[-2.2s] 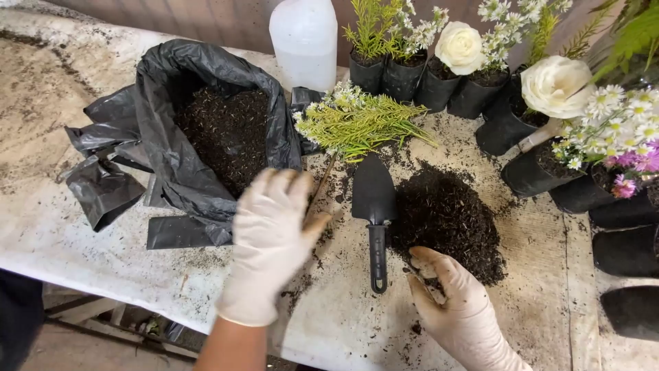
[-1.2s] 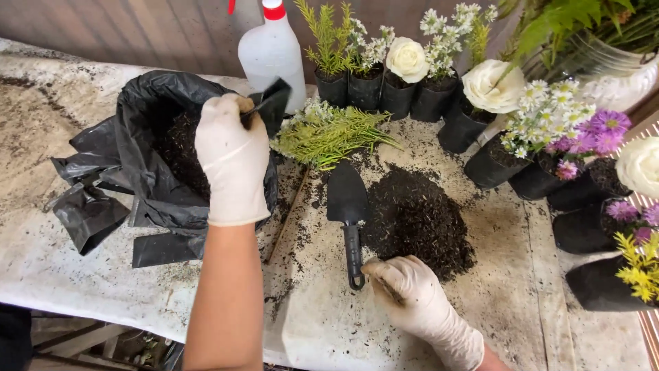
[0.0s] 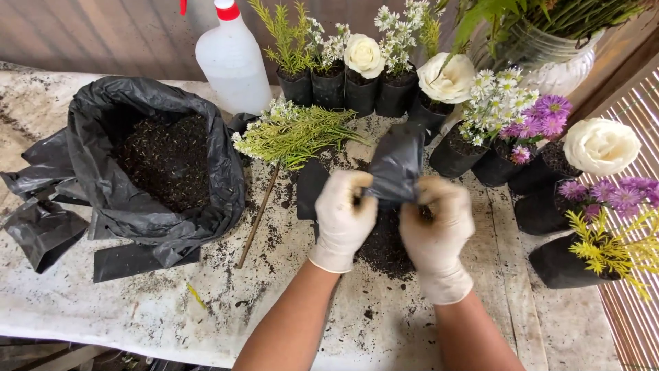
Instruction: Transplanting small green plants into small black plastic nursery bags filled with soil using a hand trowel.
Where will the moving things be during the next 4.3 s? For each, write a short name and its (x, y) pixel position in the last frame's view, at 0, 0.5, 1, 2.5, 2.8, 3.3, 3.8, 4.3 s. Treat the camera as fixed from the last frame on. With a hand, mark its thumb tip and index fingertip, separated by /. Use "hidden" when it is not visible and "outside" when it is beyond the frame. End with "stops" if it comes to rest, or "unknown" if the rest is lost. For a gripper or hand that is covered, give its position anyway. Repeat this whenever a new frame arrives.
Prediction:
small black plastic nursery bag: (396, 165) (404, 160) (408, 170) (246, 150) (248, 151) (268, 163) (279, 165) (287, 168)
black hand trowel: (311, 201) (311, 201) (311, 201) (362, 212) (376, 212) (374, 230) (421, 252) (404, 237)
left hand: (368, 188)/(374, 179) (392, 182)/(391, 191) (387, 186)/(387, 191) (229, 167)/(222, 172) (230, 163)/(225, 170) (248, 166)/(241, 173) (258, 167)/(250, 171) (271, 168)/(262, 171)
right hand: (416, 194)/(416, 195) (436, 188)/(431, 184) (432, 190)/(426, 188) (365, 231)/(382, 251) (377, 264)/(387, 218) (380, 253)/(402, 268) (460, 283)/(455, 244) (437, 260)/(422, 229)

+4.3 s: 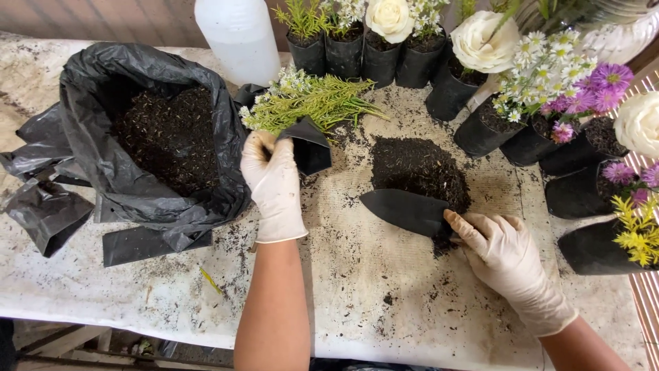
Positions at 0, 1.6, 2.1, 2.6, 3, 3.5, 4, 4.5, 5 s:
small black plastic nursery bag: (306, 145) (356, 131) (348, 130) (346, 131) (341, 129) (355, 131) (359, 137) (366, 140) (369, 143)
black hand trowel: (430, 220) hidden hidden hidden (573, 209) (554, 238) (530, 243) (528, 227) (490, 171)
left hand: (286, 144)/(277, 148) (333, 139)/(336, 136) (330, 151)/(327, 146) (328, 146)/(322, 134) (324, 146)/(318, 136) (330, 147)/(330, 137) (333, 147)/(333, 137) (337, 149)/(337, 137) (341, 151)/(344, 140)

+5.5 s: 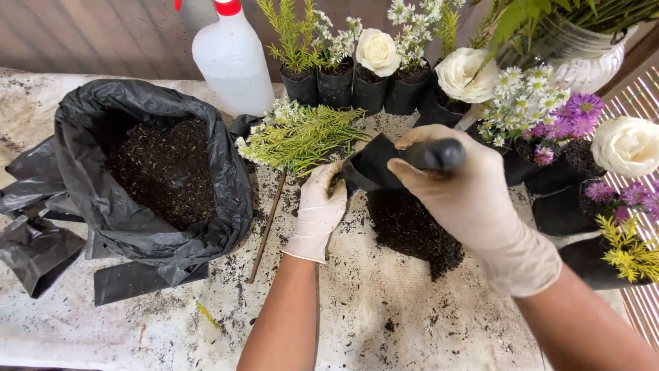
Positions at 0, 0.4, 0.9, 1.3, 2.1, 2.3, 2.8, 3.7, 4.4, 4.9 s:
black hand trowel: (402, 162) (547, 224) (521, 229) (512, 231) (467, 175) (444, 153) (512, 165) (518, 244) (487, 196) (479, 196)
right hand: (400, 164)/(413, 149) (550, 219)/(577, 219) (533, 227)/(546, 232) (536, 232)/(545, 235) (490, 161)/(494, 163) (458, 138)/(467, 141) (517, 160)/(542, 155) (540, 239)/(551, 243) (510, 190)/(516, 196) (474, 197)/(506, 194)

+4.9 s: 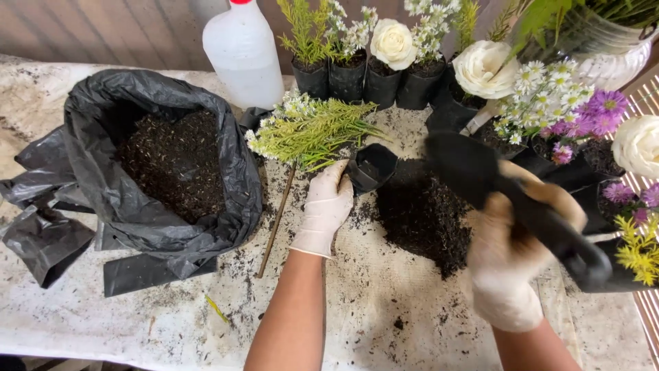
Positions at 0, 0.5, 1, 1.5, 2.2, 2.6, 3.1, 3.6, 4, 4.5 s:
black hand trowel: (505, 196) (535, 225) (529, 235) (507, 197) (519, 188) (524, 211) (528, 228) (487, 175) (497, 173) (524, 217)
right hand: (498, 197)/(533, 194) (542, 229)/(560, 236) (547, 235)/(562, 238) (530, 194)/(542, 198) (513, 187)/(542, 185) (529, 214)/(546, 218) (552, 227)/(563, 232) (506, 171)/(518, 177) (481, 171)/(511, 165) (530, 219)/(546, 224)

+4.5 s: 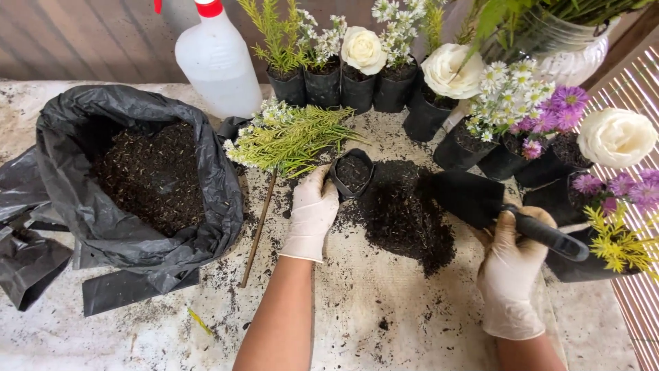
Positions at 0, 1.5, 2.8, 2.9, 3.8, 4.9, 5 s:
small black plastic nursery bag: (351, 173) (347, 172) (351, 186) (351, 187) (354, 186) (345, 178) (346, 176)
black hand trowel: (499, 211) (409, 142) (364, 129) (367, 128) (493, 185) (508, 221) (504, 224)
left hand: (329, 183)/(336, 166) (350, 175)/(338, 191) (341, 182)/(342, 167) (351, 201)/(355, 186) (334, 185)/(361, 181) (328, 180)/(326, 137) (338, 175)/(327, 142)
right hand: (504, 212)/(520, 216) (408, 134)/(424, 126) (358, 134)/(360, 116) (363, 137)/(364, 116) (489, 187)/(512, 179) (510, 219)/(529, 223) (511, 220)/(524, 225)

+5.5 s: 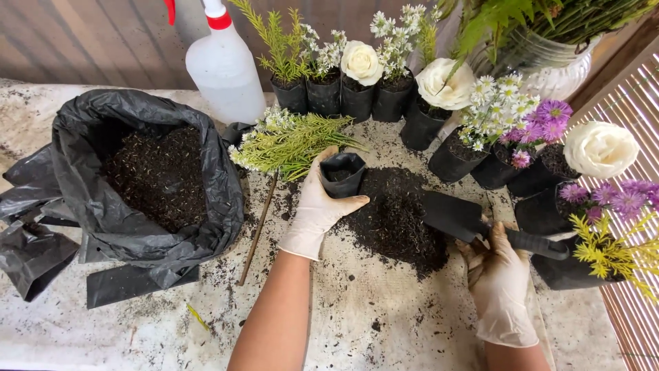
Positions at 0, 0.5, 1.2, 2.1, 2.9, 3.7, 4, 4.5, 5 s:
black hand trowel: (484, 227) (472, 193) (387, 136) (482, 215) (470, 189) (386, 133) (430, 124) (466, 207) (480, 216)
left hand: (368, 199)/(339, 151) (366, 196)/(340, 152) (366, 196)/(339, 149) (366, 197)/(337, 151) (362, 199)/(341, 155) (365, 198)/(343, 156) (365, 199)/(341, 154) (338, 162)/(351, 156) (314, 169)/(319, 148)
right hand: (498, 223)/(505, 228) (494, 188)/(497, 191) (388, 122)/(408, 114) (488, 218)/(501, 218) (492, 183)/(495, 185) (377, 120)/(395, 118) (414, 123)/(433, 111) (465, 214)/(474, 202) (491, 216)/(497, 215)

